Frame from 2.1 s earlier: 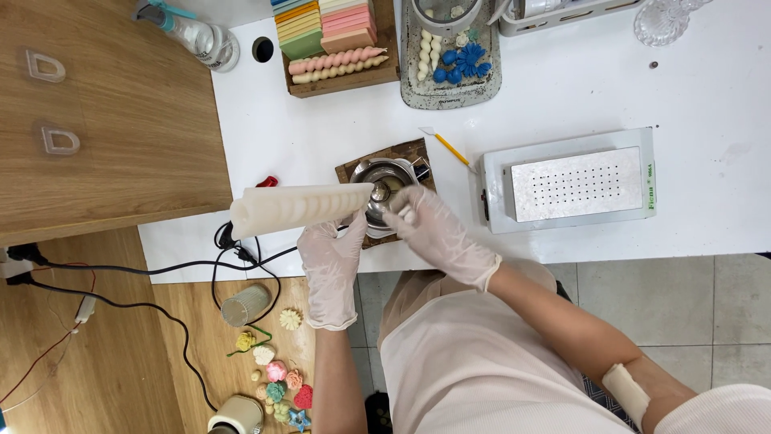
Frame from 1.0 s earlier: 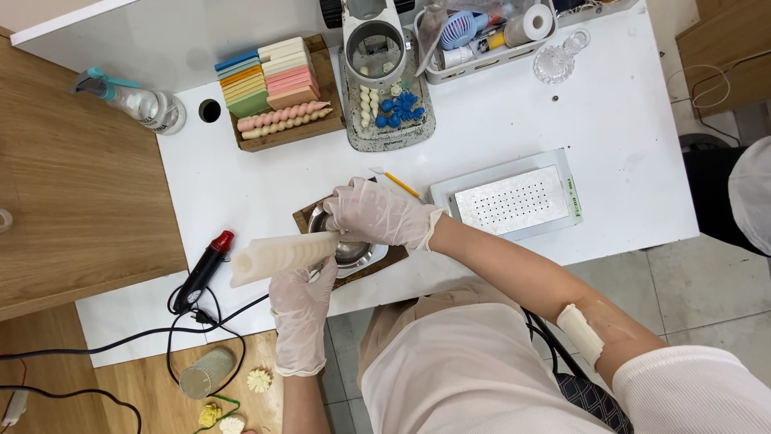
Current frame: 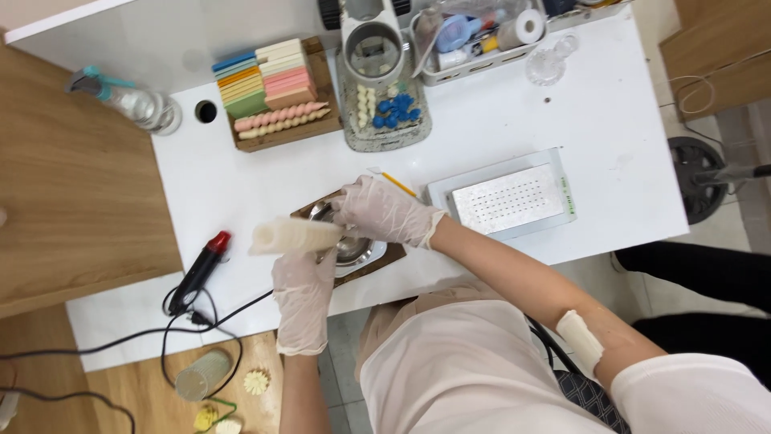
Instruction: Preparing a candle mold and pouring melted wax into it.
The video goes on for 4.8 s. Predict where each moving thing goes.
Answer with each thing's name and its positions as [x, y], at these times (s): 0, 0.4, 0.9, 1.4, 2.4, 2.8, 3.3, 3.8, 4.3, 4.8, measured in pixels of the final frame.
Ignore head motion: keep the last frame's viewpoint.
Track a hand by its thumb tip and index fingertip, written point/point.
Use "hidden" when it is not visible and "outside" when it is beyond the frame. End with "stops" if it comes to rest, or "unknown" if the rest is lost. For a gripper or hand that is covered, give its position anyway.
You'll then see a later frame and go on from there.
translucent white silicone candle mold: [295, 236] [300, 235] [292, 235] [289, 229] [288, 246] [307, 253] [329, 259] [349, 279] [330, 271] [307, 257]
crumpled white tissue: hidden hidden hidden hidden hidden hidden [374, 224] [375, 224] [372, 219] [405, 210]
left hand: [334, 245]/[323, 246] [337, 241]/[331, 236] [336, 243]/[331, 237] [335, 243]/[325, 239] [330, 254]/[319, 248] [327, 264]/[316, 257] [332, 279]/[310, 267] [344, 298]/[321, 282] [341, 291]/[312, 273] [318, 273]/[300, 260]
right hand: [348, 233]/[351, 224] [350, 226]/[357, 219] [346, 224]/[355, 219] [352, 222]/[357, 216] [355, 226]/[361, 222] [364, 235]/[363, 228] [366, 241]/[370, 226] [364, 240]/[345, 237] [362, 236]/[351, 226] [398, 213]/[382, 190]

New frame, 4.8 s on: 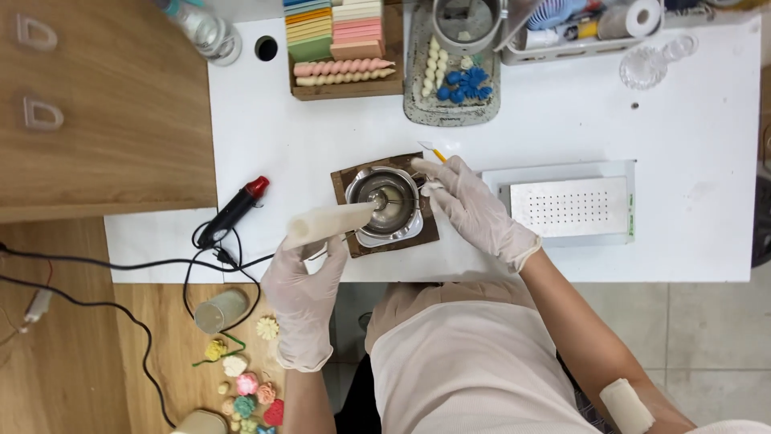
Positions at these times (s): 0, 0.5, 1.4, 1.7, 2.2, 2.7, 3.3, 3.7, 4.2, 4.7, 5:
translucent white silicone candle mold: [329, 223] [314, 212] [312, 212] [315, 211] [337, 210] [349, 223] [361, 248] [362, 247] [363, 241] [344, 224] [344, 224]
crumpled white tissue: [431, 190] [476, 203] hidden hidden [475, 157] stops
left hand: [338, 241]/[322, 225] [322, 230]/[304, 216] [322, 231]/[308, 219] [325, 229]/[310, 219] [350, 227]/[337, 215] [363, 243]/[344, 239] [367, 265]/[344, 216] [364, 262]/[342, 218] [364, 258]/[347, 214] [365, 243]/[351, 199] [370, 240]/[345, 195]
right hand: [431, 192]/[417, 164] [468, 201]/[459, 193] [480, 146]/[464, 143] [474, 153]/[463, 143] [362, 244]/[358, 180] [358, 242]/[345, 194] [374, 253]/[354, 215] [373, 251]/[354, 215] [369, 252]/[360, 210] [380, 237]/[364, 183] [439, 201]/[454, 182]

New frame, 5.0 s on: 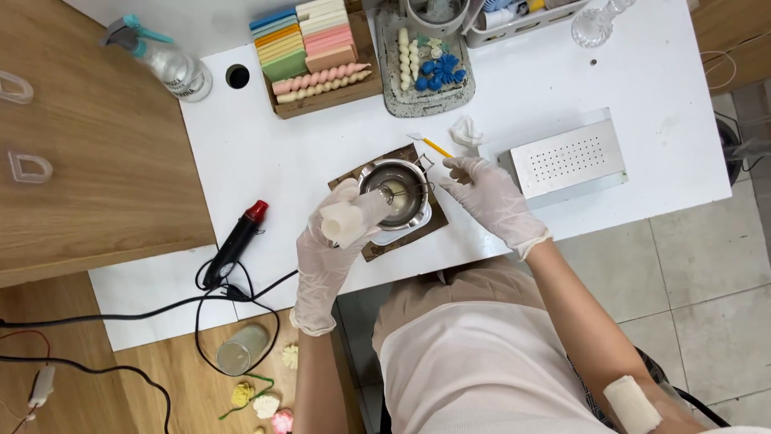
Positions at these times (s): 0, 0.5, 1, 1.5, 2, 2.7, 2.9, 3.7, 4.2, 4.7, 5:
translucent white silicone candle mold: [353, 218] [365, 224] [367, 228] [364, 229] [365, 229] [375, 226] [381, 221] [389, 216] stops
metal spoon with wire handle: [410, 181] [409, 183] [390, 184] [409, 173] [415, 189] [431, 171] [440, 162] [411, 176] [407, 182] [403, 206] [411, 188]
left hand: [380, 230]/[350, 189] [388, 235]/[358, 204] [391, 238]/[357, 209] [387, 240]/[355, 210] [388, 237]/[355, 207] [397, 234]/[366, 202] [398, 234]/[368, 200] [408, 227]/[375, 195] stops
right hand: [439, 185]/[449, 166] [425, 185]/[437, 182] [387, 179]/[394, 171] [421, 171]/[422, 166] [430, 166]/[435, 175] [461, 134]/[464, 150] [478, 114]/[482, 135] [458, 107]/[476, 143] [470, 135]/[474, 161] [434, 182]/[466, 200] [461, 140]/[481, 163]

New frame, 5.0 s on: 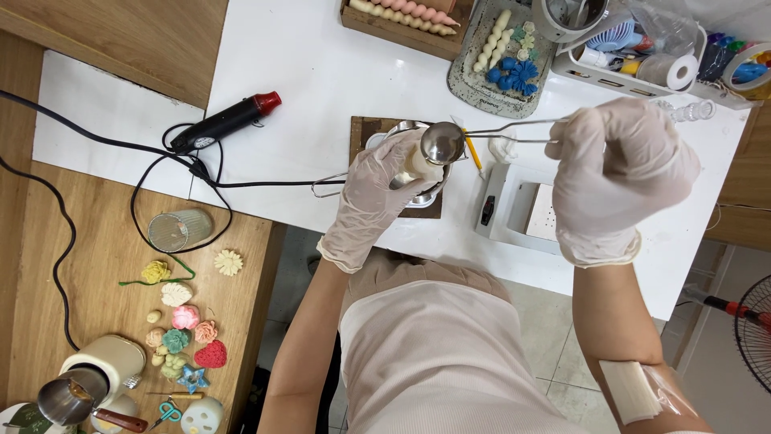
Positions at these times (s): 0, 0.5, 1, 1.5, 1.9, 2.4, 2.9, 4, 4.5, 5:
translucent white silicone candle mold: [418, 165] [419, 172] [405, 175] [399, 171] [394, 168] [397, 169] [419, 173] stops
metal spoon with wire handle: [494, 133] [518, 105] [458, 140] [455, 151] [461, 150] [520, 126] [569, 111] [596, 89] [572, 105] [538, 111]
left hand: [429, 182]/[417, 137] [422, 197]/[418, 143] [416, 199]/[410, 147] [409, 192]/[399, 140] [413, 186]/[397, 138] [418, 186]/[402, 141] [425, 196]/[422, 145] [427, 195]/[418, 149] [431, 193]/[423, 146] [420, 199]/[419, 144]
right hand: [584, 101]/[574, 140] [584, 83]/[569, 111] [444, 153]/[451, 156] [448, 157]/[452, 158] [462, 148]/[457, 159] [538, 118]/[530, 138] [607, 91]/[593, 116] [563, 132]/[576, 161] [587, 123]/[575, 155] [566, 111]/[552, 136]

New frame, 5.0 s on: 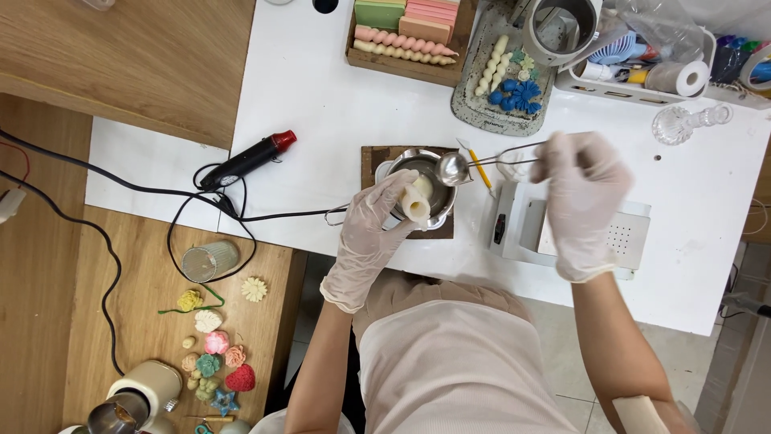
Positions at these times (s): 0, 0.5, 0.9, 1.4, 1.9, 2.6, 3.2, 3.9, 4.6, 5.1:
translucent white silicone candle mold: [416, 201] [401, 218] [403, 218] [408, 219] [410, 221] [416, 223] [418, 222] [404, 211] [387, 208] [385, 206]
metal spoon with wire handle: [494, 160] [451, 168] [447, 174] [447, 179] [447, 179] [447, 179] [447, 179] [447, 179] [447, 179] [446, 188]
crumpled white tissue: [511, 164] [511, 164] [511, 164] [493, 160] [507, 126] [447, 212] [439, 213] [525, 152] stops
left hand: [420, 224]/[412, 174] [415, 231]/[407, 185] [418, 232]/[406, 188] [422, 234]/[412, 187] [421, 233]/[414, 186] [415, 234]/[420, 181] [420, 237]/[421, 187] [417, 228]/[410, 177] [408, 223]/[385, 184] [405, 220]/[384, 179]
right hand: [557, 134]/[545, 159] [456, 176]/[462, 176] [455, 171]/[461, 169] [495, 167]/[497, 159] [479, 151]/[482, 147] [453, 223]/[439, 209] [456, 227]/[434, 214] [528, 157]/[525, 145] [472, 152]/[479, 156] [456, 184]/[466, 178]

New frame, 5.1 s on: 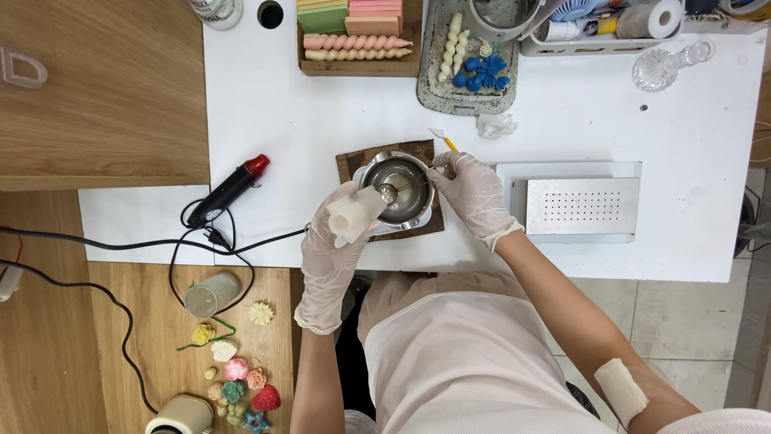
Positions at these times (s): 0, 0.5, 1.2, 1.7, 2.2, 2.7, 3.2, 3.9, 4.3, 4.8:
translucent white silicone candle mold: [354, 215] [356, 215] [360, 217] [364, 214] [371, 212] [391, 202] [394, 204] [390, 197] [378, 206] [372, 205]
metal spoon with wire handle: [416, 183] [399, 183] [418, 168] [419, 193] [439, 190] [418, 205] [413, 211] [426, 197] [429, 185] [421, 180]
left hand: [378, 224]/[348, 188] [382, 227]/[357, 188] [383, 227]/[358, 189] [387, 226]/[359, 187] [389, 221]/[361, 183] [407, 218]/[384, 179] [410, 217]/[387, 178] [406, 214]/[382, 172] [392, 221]/[371, 180] [391, 219]/[360, 181]
right hand: [430, 174]/[440, 165] [410, 177]/[413, 165] [435, 174]/[427, 161] [441, 173]/[436, 171] [491, 153]/[478, 152] [520, 141]/[500, 142] [515, 169]/[497, 171] [536, 148]/[517, 147] [462, 168]/[452, 162] [439, 181]/[435, 169]

